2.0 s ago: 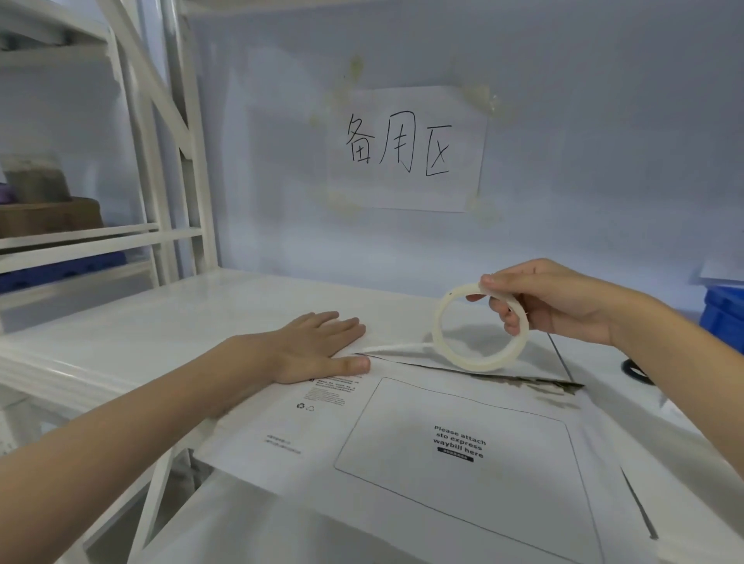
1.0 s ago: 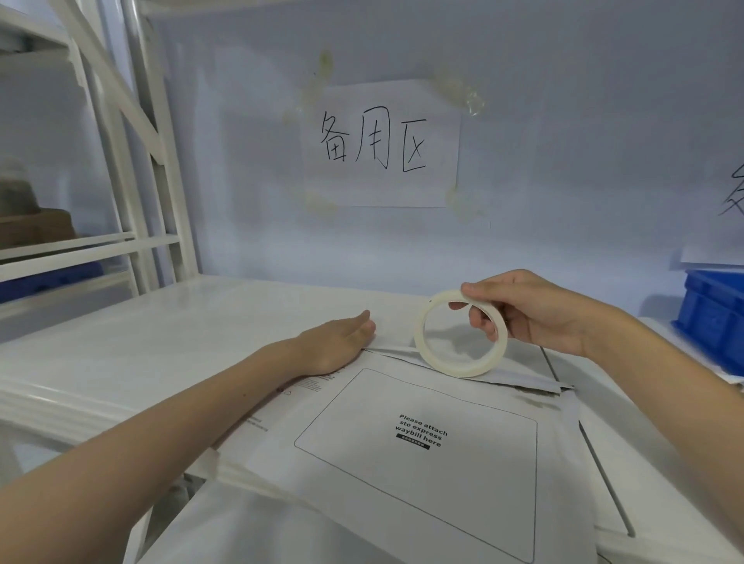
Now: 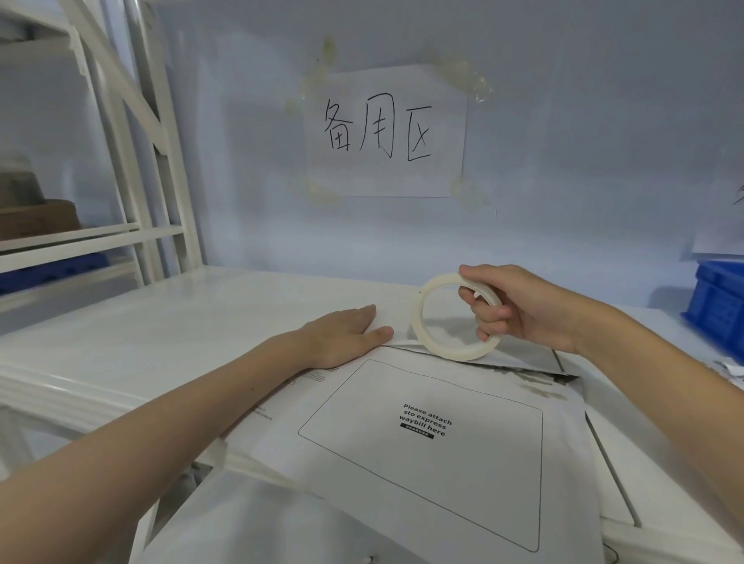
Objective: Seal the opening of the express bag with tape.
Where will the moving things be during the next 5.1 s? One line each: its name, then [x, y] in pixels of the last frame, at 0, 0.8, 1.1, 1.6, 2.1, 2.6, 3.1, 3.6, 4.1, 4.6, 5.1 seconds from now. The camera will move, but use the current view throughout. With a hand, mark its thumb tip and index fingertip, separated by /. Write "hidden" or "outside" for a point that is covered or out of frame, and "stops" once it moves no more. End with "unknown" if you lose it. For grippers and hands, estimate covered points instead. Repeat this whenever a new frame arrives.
white tape roll: [457, 316] [449, 322] [451, 322] [486, 326] [536, 339] [517, 337] [509, 330] [516, 336] [518, 337] [525, 341] [525, 340]
white express bag: [413, 421] [413, 421] [413, 421] [409, 419] [407, 421] [374, 411] [325, 388] stops
left hand: [391, 328]/[374, 304] [399, 338]/[373, 318] [406, 342]/[370, 340] [405, 344]/[368, 341] [404, 342]/[374, 335] [384, 336]/[345, 318] [378, 336]/[337, 314] [370, 333]/[344, 307] [379, 333]/[361, 299] [405, 317]/[388, 295] [410, 329]/[389, 301]
right hand: [457, 271]/[469, 300] [439, 277]/[465, 309] [474, 246]/[481, 316] [474, 269]/[506, 307] [499, 287]/[539, 313] [485, 285]/[525, 307] [496, 287]/[533, 312] [496, 285]/[500, 327] [492, 290]/[497, 331] [495, 292]/[500, 337] [500, 289]/[503, 335]

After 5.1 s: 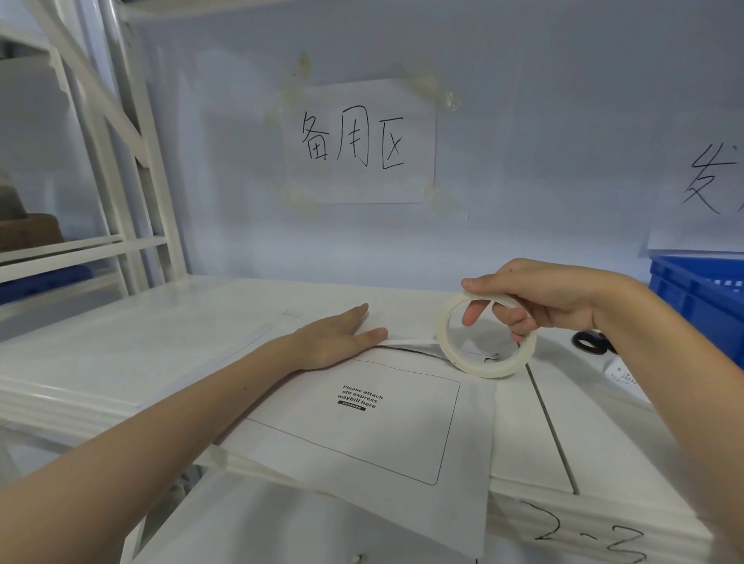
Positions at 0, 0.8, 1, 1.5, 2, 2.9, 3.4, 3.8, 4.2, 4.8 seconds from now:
white tape roll: [486, 334] [439, 325] [423, 322] [418, 316] [445, 321] [487, 330] [487, 331] [486, 331] [481, 333] [477, 332]
left hand: [385, 329]/[366, 303] [354, 331]/[344, 299] [349, 336]/[350, 293] [381, 328]/[371, 301] [376, 336]/[365, 303] [378, 333]/[366, 304] [401, 334]/[408, 304] [417, 327]/[413, 311] [428, 338]/[418, 319] [432, 338]/[424, 316]
right hand: [462, 288]/[467, 330] [448, 291]/[464, 329] [430, 274]/[428, 319] [424, 277]/[406, 304] [439, 280]/[430, 308] [460, 286]/[464, 315] [460, 286]/[464, 317] [458, 285]/[464, 315] [444, 288]/[458, 316] [451, 284]/[474, 328]

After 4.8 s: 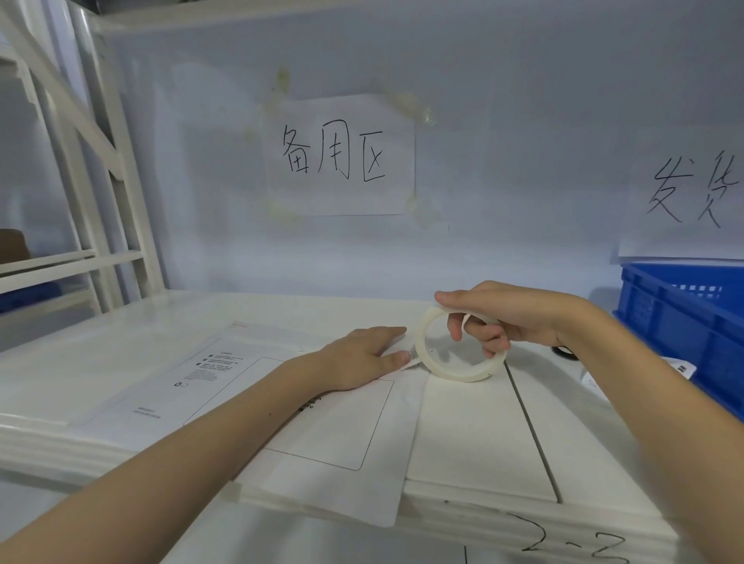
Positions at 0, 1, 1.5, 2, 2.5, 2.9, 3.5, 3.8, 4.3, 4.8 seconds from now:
white tape roll: [460, 343] [464, 343] [465, 343] [490, 340] [488, 337] [492, 335] stops
black-handled scissors: [563, 352] [563, 352] [563, 352] [563, 352] [563, 352] [563, 352] [568, 339] [570, 339] [607, 300] [519, 419]
left hand: [417, 349]/[409, 327] [405, 335]/[394, 313] [418, 358]/[400, 325] [420, 357]/[405, 321] [432, 329]/[433, 308] [464, 308]/[474, 322] [465, 313]/[475, 329] [466, 313]/[476, 330] [469, 313]/[475, 331] [470, 309]/[481, 322]
right hand: [433, 296]/[457, 339] [434, 297]/[456, 335] [432, 300]/[463, 332] [450, 306]/[485, 329] [465, 296]/[478, 320] [542, 287]/[558, 304] [580, 346]/[585, 339] [582, 345]/[595, 338] [620, 309]/[623, 334] [528, 441]/[547, 487]

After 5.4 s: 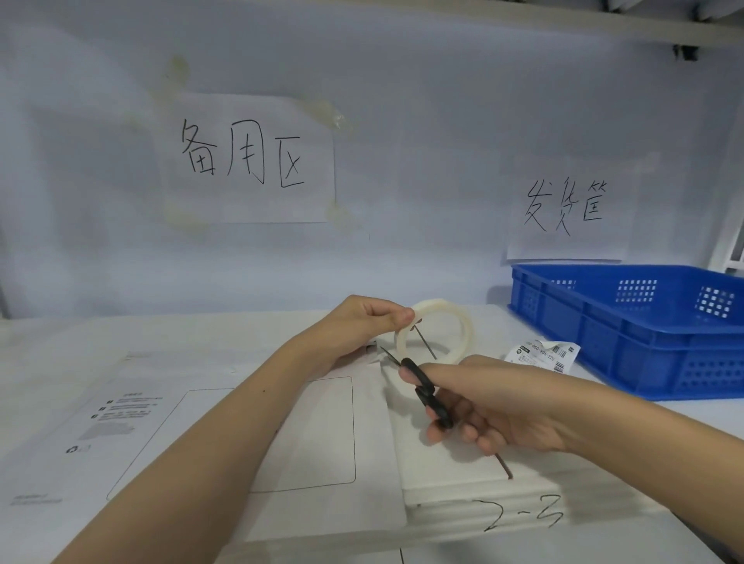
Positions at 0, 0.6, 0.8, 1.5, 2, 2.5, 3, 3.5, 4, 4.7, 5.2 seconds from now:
white tape roll: [435, 334] [432, 332] [435, 333] [434, 333] [435, 334] [435, 332] [434, 333] [435, 333] [435, 333] [437, 335] [450, 335]
black-handled scissors: [418, 381] [401, 379] [400, 377] [398, 378] [399, 377] [403, 375] [403, 377] stops
left hand: [412, 314]/[421, 323] [410, 311]/[417, 322] [412, 311]/[418, 322] [414, 312]/[419, 323] [416, 311]/[423, 322] [414, 310]/[422, 325] [416, 310]/[423, 327] [415, 312]/[422, 327] [414, 312]/[422, 328] [417, 313]/[425, 329] [425, 329]/[431, 338]
right hand: [394, 374]/[423, 417] [379, 369]/[409, 416] [377, 368]/[403, 413] [379, 370]/[404, 409] [379, 361]/[401, 414] [386, 360]/[407, 417] [386, 365]/[410, 412] [386, 361]/[410, 409] [387, 368]/[410, 409] [385, 361]/[411, 409] [388, 366]/[416, 410]

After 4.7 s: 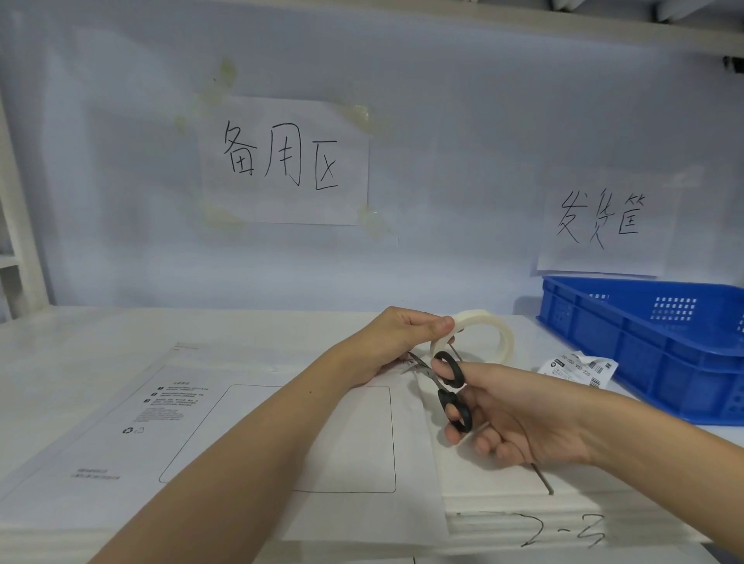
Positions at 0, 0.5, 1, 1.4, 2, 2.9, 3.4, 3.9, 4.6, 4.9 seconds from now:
white tape roll: [472, 343] [485, 345] [482, 346] [481, 346] [480, 344] [488, 348] stops
black-handled scissors: [442, 383] [443, 387] [555, 410] [548, 298] [517, 348] stops
left hand: [452, 320]/[459, 337] [460, 336]/[464, 346] [456, 331]/[463, 343] [454, 333]/[463, 344] [456, 326]/[463, 338] [395, 317]/[399, 327] [392, 325]/[393, 334] [392, 324]/[393, 333] [399, 320]/[396, 346] [285, 327]/[282, 336]
right hand: [424, 366]/[448, 417] [427, 371]/[453, 418] [566, 421]/[604, 477] [544, 301]/[569, 336] [507, 292]/[523, 321] [441, 325]/[430, 333] [407, 379]/[385, 375] [425, 373]/[412, 385] [425, 347]/[421, 364] [420, 355]/[449, 364]

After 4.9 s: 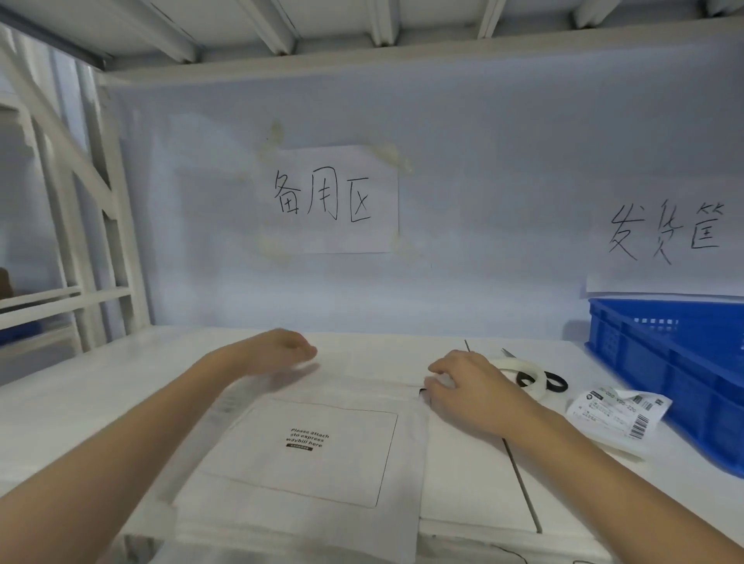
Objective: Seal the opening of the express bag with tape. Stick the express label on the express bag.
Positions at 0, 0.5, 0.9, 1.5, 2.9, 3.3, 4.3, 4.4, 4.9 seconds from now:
white express bag: [291, 444] [305, 456] [324, 416] [366, 411] [379, 424] stops
printed express label: [618, 416] [618, 416] [618, 416] [618, 416] [542, 347] [439, 354] [424, 328] [418, 329] [399, 344]
left hand: [314, 348]/[313, 356] [257, 364]/[239, 365] [242, 330]/[242, 336] [283, 362]/[266, 335] [405, 315]/[426, 333] [388, 291]/[421, 328] [381, 316]/[391, 323] [374, 313]/[385, 319] [372, 329]/[364, 300]
right hand: [432, 380]/[460, 390] [394, 389]/[406, 392] [426, 328]/[433, 315] [465, 339]/[484, 359] [539, 331]/[579, 340] [443, 332]/[444, 344] [465, 320]/[456, 325] [462, 323]/[453, 331] [434, 338]/[425, 344]

